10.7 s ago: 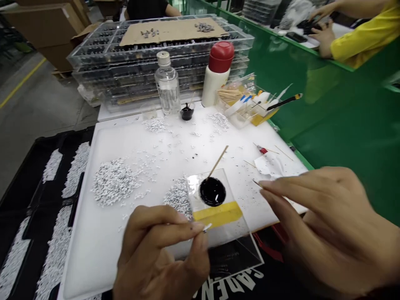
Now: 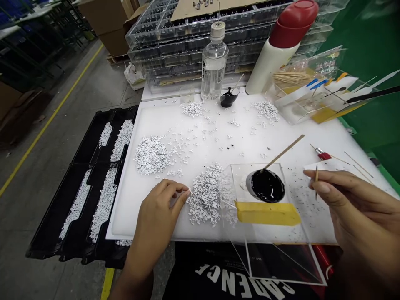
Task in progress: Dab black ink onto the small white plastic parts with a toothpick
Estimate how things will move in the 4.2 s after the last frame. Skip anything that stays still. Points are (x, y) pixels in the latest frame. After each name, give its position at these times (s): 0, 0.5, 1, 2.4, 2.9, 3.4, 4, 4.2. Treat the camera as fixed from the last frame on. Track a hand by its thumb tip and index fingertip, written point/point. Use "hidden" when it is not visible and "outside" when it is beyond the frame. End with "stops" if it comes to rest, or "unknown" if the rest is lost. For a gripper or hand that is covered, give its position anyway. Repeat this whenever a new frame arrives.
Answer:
small white plastic part: hidden hidden (259, 221) (267, 212) stops
fine-tipped wooden ink toothpick: hidden hidden outside (372, 230) (350, 234) (348, 236) stops
left hand: (186, 189)/(187, 193) (178, 190)/(182, 191) (236, 210)/(253, 216) (239, 201)/(256, 209) (241, 201)/(256, 211) (239, 203)/(255, 214) (239, 200)/(256, 208) (239, 200)/(256, 207)

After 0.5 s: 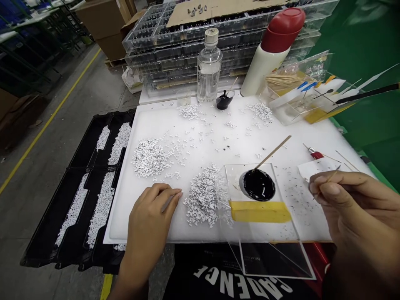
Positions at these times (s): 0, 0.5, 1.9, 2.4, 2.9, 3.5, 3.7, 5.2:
small white plastic part: hidden (251, 219) (258, 210) stops
fine-tipped wooden ink toothpick: hidden outside (351, 223) (329, 227) (329, 229) (327, 230) (326, 229) (326, 234)
left hand: (175, 192)/(179, 193) (230, 210)/(244, 214) (232, 200)/(248, 207) stops

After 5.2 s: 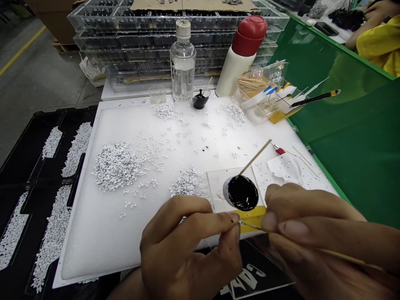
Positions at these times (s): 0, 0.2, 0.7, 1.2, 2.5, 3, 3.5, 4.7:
fine-tipped wooden ink toothpick: (311, 247) (309, 247) (308, 247) (307, 246) hidden (310, 215) (320, 246) (311, 251)
right hand: (254, 246)/(261, 232) (256, 253)/(261, 230) (253, 227)/(271, 235) (254, 227)/(277, 236) unknown

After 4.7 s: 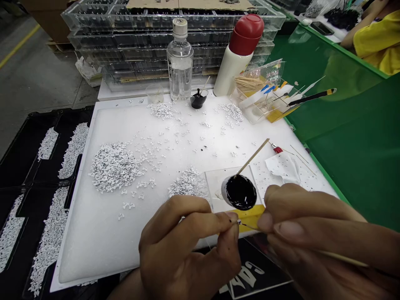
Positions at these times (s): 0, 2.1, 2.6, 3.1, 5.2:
fine-tipped wooden ink toothpick: hidden hidden (312, 179) hidden (322, 156)
left hand: (215, 209)/(226, 221) (210, 213)/(228, 225) (212, 213)/(229, 227) (217, 211)/(240, 226) (217, 212)/(229, 227)

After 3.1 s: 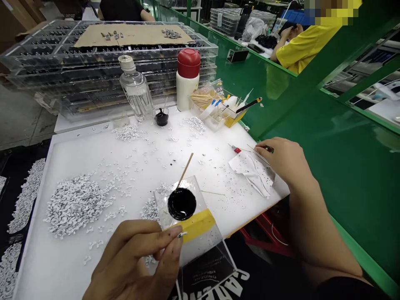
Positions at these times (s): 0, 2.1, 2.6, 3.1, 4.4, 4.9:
plain wooden toothpick: hidden hidden (183, 244) (200, 239) (183, 242) (181, 242)
left hand: (166, 225)/(178, 235) (161, 228)/(165, 240) (161, 229)/(164, 241) (159, 228)/(167, 240) (163, 230)/(169, 238) (158, 231)/(164, 242)

